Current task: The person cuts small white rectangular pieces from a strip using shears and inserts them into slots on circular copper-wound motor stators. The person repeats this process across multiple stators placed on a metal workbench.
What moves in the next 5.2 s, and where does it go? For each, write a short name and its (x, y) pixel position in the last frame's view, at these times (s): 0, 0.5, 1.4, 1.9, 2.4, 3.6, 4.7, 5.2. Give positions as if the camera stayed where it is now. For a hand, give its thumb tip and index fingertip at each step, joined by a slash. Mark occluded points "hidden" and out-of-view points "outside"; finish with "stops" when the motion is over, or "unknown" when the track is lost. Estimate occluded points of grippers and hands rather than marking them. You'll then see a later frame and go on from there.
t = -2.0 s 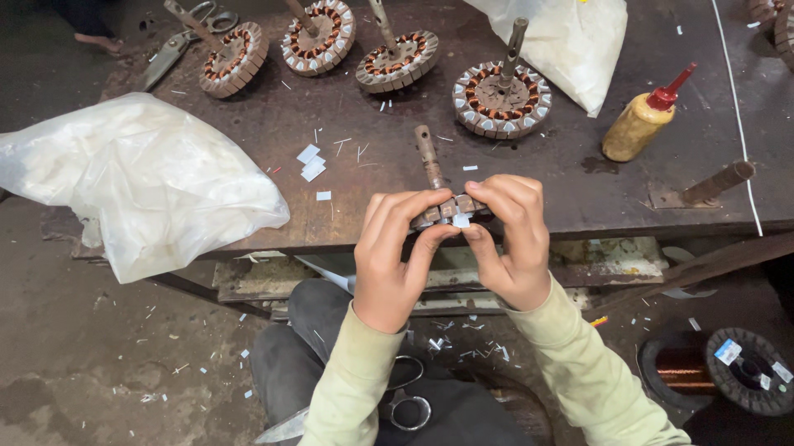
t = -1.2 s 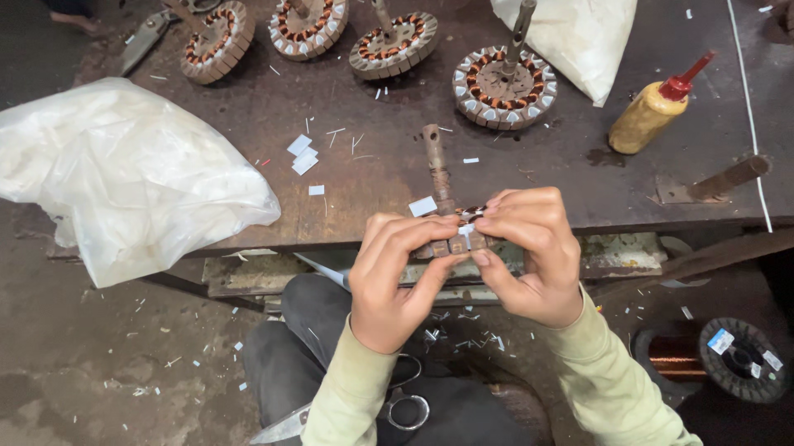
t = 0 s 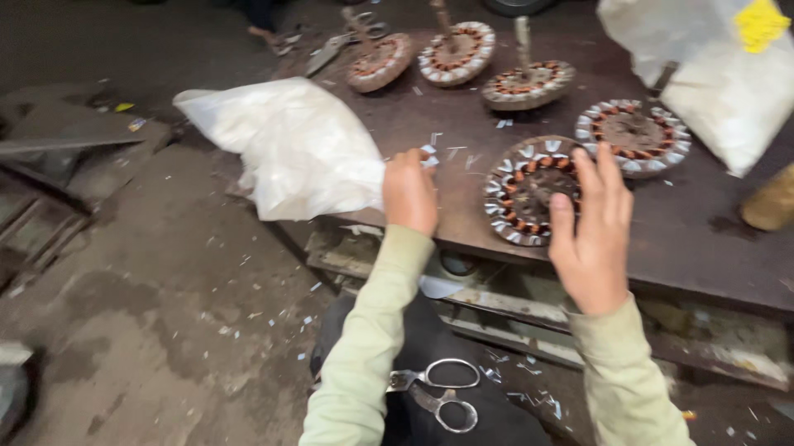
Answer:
large metal shears: (407, 382) (395, 385) (428, 364) (420, 358) (400, 369) (393, 394) (394, 397) (412, 397)
small white insulation piece: hidden (383, 245) (296, 339) (335, 332) (355, 343) (357, 372) (310, 376) (265, 368)
left hand: (426, 168)/(424, 158) (389, 247)/(389, 237) (298, 346)/(293, 324) (330, 347)/(322, 321) (342, 361)/(335, 342) (341, 391)/(337, 371) (293, 387)/(289, 377) (257, 380)/(253, 360)
right hand: (557, 194)/(578, 147) (451, 400)/(426, 373) (456, 383)/(472, 355) (429, 439)/(416, 358) (389, 421)/(405, 385) outside/(397, 397) outside/(390, 423) outside/(405, 429)

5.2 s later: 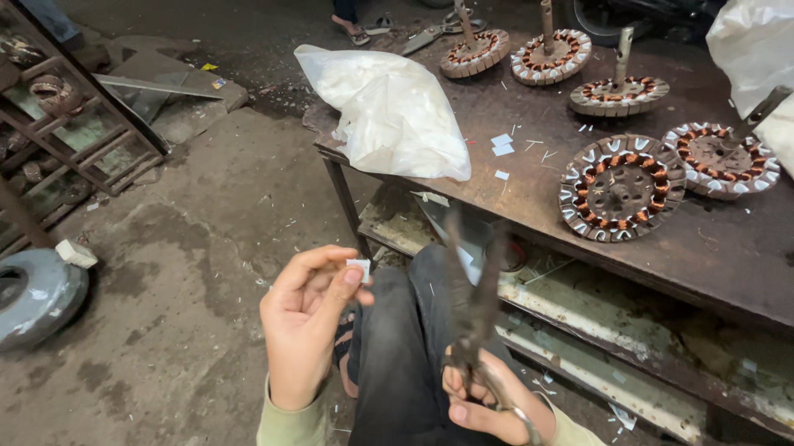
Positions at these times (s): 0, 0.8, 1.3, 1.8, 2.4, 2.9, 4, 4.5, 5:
large metal shears: (466, 347) (439, 373) (447, 373) (450, 380) (454, 367) (452, 374) (436, 389) (451, 356) (481, 355)
small white insulation piece: (359, 269) (361, 260) (388, 281) (396, 286) (352, 275) (386, 261) (362, 256) (421, 270) (511, 283)
left hand: (352, 274)/(352, 257) (362, 264)/(361, 236) (385, 285)/(376, 262) (394, 291)/(383, 269) (364, 274)/(353, 254) (379, 263)/(371, 248) (351, 253)/(342, 237) (414, 276)/(411, 265) (504, 289)/(505, 275)
right hand: (459, 415)/(449, 378) (454, 433)/(446, 409) (454, 422)/(443, 400) outside/(465, 428) (473, 417)/(444, 400) (457, 409)/(449, 406) (438, 439)/(468, 436) (476, 387)/(476, 356) (519, 295)/(516, 282)

